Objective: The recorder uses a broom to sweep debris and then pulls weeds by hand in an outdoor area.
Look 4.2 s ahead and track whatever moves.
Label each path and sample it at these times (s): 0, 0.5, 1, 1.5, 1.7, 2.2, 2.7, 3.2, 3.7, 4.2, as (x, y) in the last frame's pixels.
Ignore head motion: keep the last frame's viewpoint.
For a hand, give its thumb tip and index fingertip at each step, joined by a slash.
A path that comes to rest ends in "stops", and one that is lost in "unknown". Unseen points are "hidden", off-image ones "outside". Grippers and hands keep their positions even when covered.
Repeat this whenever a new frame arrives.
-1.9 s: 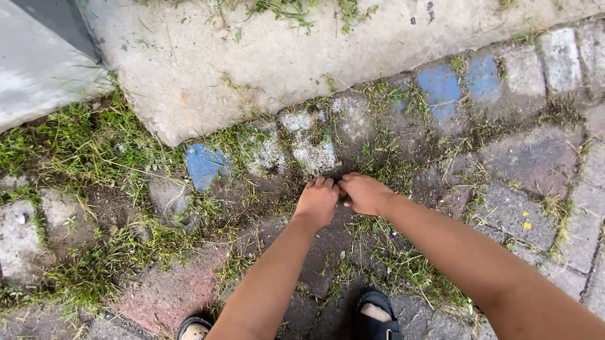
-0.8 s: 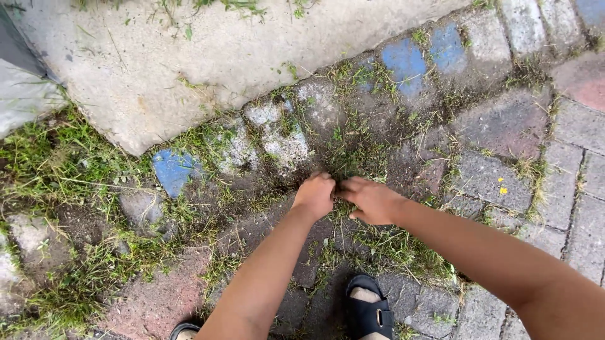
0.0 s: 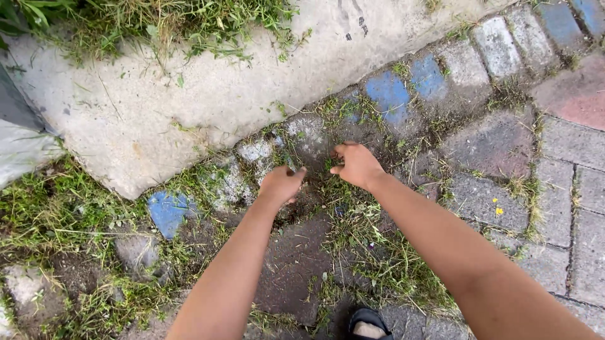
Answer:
small clump of weeds with soil: hidden hidden hidden hidden hidden hidden hidden hidden (210, 177) (186, 169)
left hand: (304, 175)/(294, 172) (310, 207)/(303, 191) (286, 193)/(275, 170) (266, 174)/(245, 142) (254, 168)/(240, 134) (244, 165)/(226, 136) (237, 169)/(225, 153) (197, 174)/(194, 170) (194, 179)/(178, 179) (179, 170)/(185, 166)
right hand: (333, 171)/(335, 154) (338, 164)/(339, 162) (320, 179)/(323, 174) (285, 143)/(295, 134) (294, 144)/(295, 141) (268, 141)/(270, 131) (263, 143)/(271, 140) (252, 149)/(252, 148) (238, 156)/(234, 145) (191, 178)/(185, 156)

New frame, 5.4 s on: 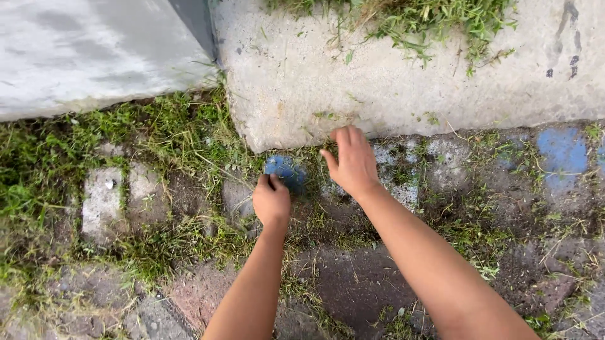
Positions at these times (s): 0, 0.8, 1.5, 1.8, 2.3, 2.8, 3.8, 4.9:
small clump of weeds with soil: hidden (302, 190) (348, 145) (366, 138) hidden hidden hidden hidden
bunch of grassy weeds with roots: hidden hidden hidden hidden hidden hidden (246, 166) (226, 139)
left hand: (273, 176)/(274, 182) (296, 203)/(292, 195) (340, 152)/(339, 147) (371, 148)/(357, 149) (298, 221)/(293, 180) (316, 200)/(316, 175) (248, 190)/(253, 178) (255, 144)/(262, 138)
right hand: (323, 152)/(335, 139) (320, 193)/(307, 185) (359, 163)/(339, 150) (361, 130)/(348, 131) (317, 151)/(349, 94) (329, 217)/(340, 202) (291, 122)/(294, 128) (252, 164)/(254, 162)

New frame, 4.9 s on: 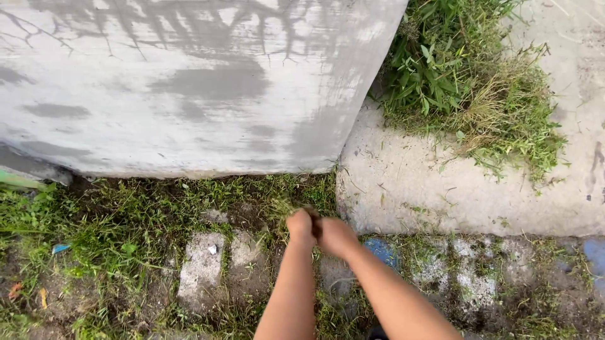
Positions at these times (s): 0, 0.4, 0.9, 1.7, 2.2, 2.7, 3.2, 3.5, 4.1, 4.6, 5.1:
bunch of grassy weeds with roots: (297, 212) (269, 180) (278, 220) (265, 222) (228, 242) (234, 213) (262, 217) (267, 217) (277, 216) (266, 215) (284, 212)
left hand: (306, 213)/(313, 208) (280, 192)/(291, 193) (285, 231)/(291, 231) (273, 241)/(272, 243) (238, 258)/(227, 244) (245, 222)/(246, 222) (272, 225)/(268, 223) (277, 226)/(273, 227) (287, 224)/(283, 227) (276, 218)/(273, 220) (292, 218)/(288, 217)
right hand: (316, 234)/(315, 232) (333, 172)/(346, 171) (334, 163)/(336, 162) (296, 186)/(299, 186) (281, 203)/(291, 201) (320, 175)/(320, 180) (347, 192)/(356, 192) (315, 183)/(308, 192) (312, 207)/(330, 204) (344, 220)/(342, 217) (357, 171)/(356, 171)

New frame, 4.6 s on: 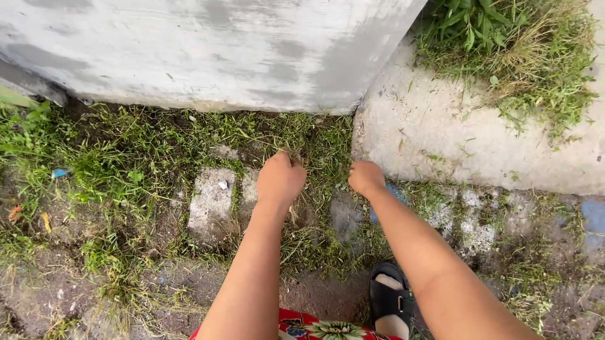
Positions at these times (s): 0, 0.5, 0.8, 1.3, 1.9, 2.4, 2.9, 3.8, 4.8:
bunch of grassy weeds with roots: (289, 154) (305, 154) (325, 160) (326, 157) (285, 146) (249, 158) (240, 157) (291, 147) hidden
left hand: (294, 162)/(290, 165) (310, 164)/(303, 164) (329, 169)/(325, 169) (331, 167)/(325, 168) (287, 151)/(278, 139) (255, 170)/(251, 170) (244, 167)/(239, 169) (304, 152)/(294, 145) (275, 183)/(260, 160)
right hand: (354, 175)/(351, 173) (376, 122)/(375, 123) (377, 198)/(370, 181) (372, 180)/(369, 177) (320, 206)/(321, 177) (300, 166)/(310, 145) (307, 170)/(309, 168) (296, 136)/(301, 138) (266, 153)/(269, 132)

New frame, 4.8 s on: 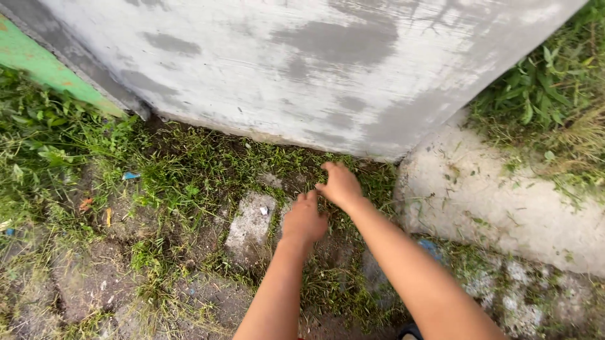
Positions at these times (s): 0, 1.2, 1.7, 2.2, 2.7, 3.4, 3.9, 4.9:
left hand: (323, 216)/(312, 192) (292, 220)/(282, 209) (391, 228)/(382, 216) (400, 224)/(388, 207) (301, 234)/(307, 222) (277, 241)/(281, 227) (262, 231)/(265, 226) (322, 220)/(330, 214)
right hand: (317, 186)/(323, 167) (292, 161)/(293, 162) (391, 208)/(393, 207) (415, 209)/(412, 197) (312, 256)/(307, 224) (317, 227)/(319, 196) (335, 212)/(342, 205) (334, 215)/(336, 219)

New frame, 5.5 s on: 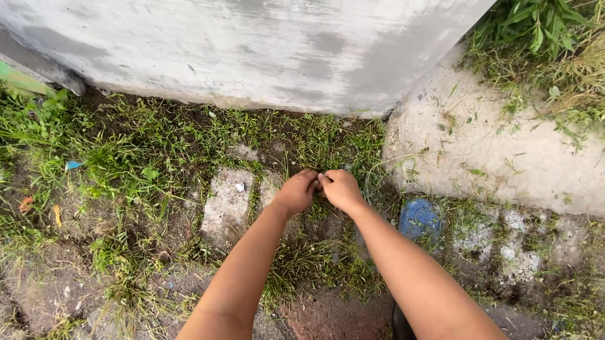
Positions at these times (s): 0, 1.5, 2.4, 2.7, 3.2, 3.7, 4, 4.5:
left hand: (315, 183)/(317, 183) (293, 202)/(299, 184) (263, 202)/(262, 192) (295, 191)/(295, 171) (285, 189)/(281, 172) (295, 189)/(294, 170) (292, 190)/(288, 168) (320, 221)/(279, 191)
right hand: (320, 176)/(320, 185) (332, 186)/(329, 163) (327, 163)/(322, 161) (317, 171)/(316, 173) (339, 146)/(339, 149) (312, 153)/(334, 158) (324, 170)/(321, 176) (310, 156)/(306, 160)

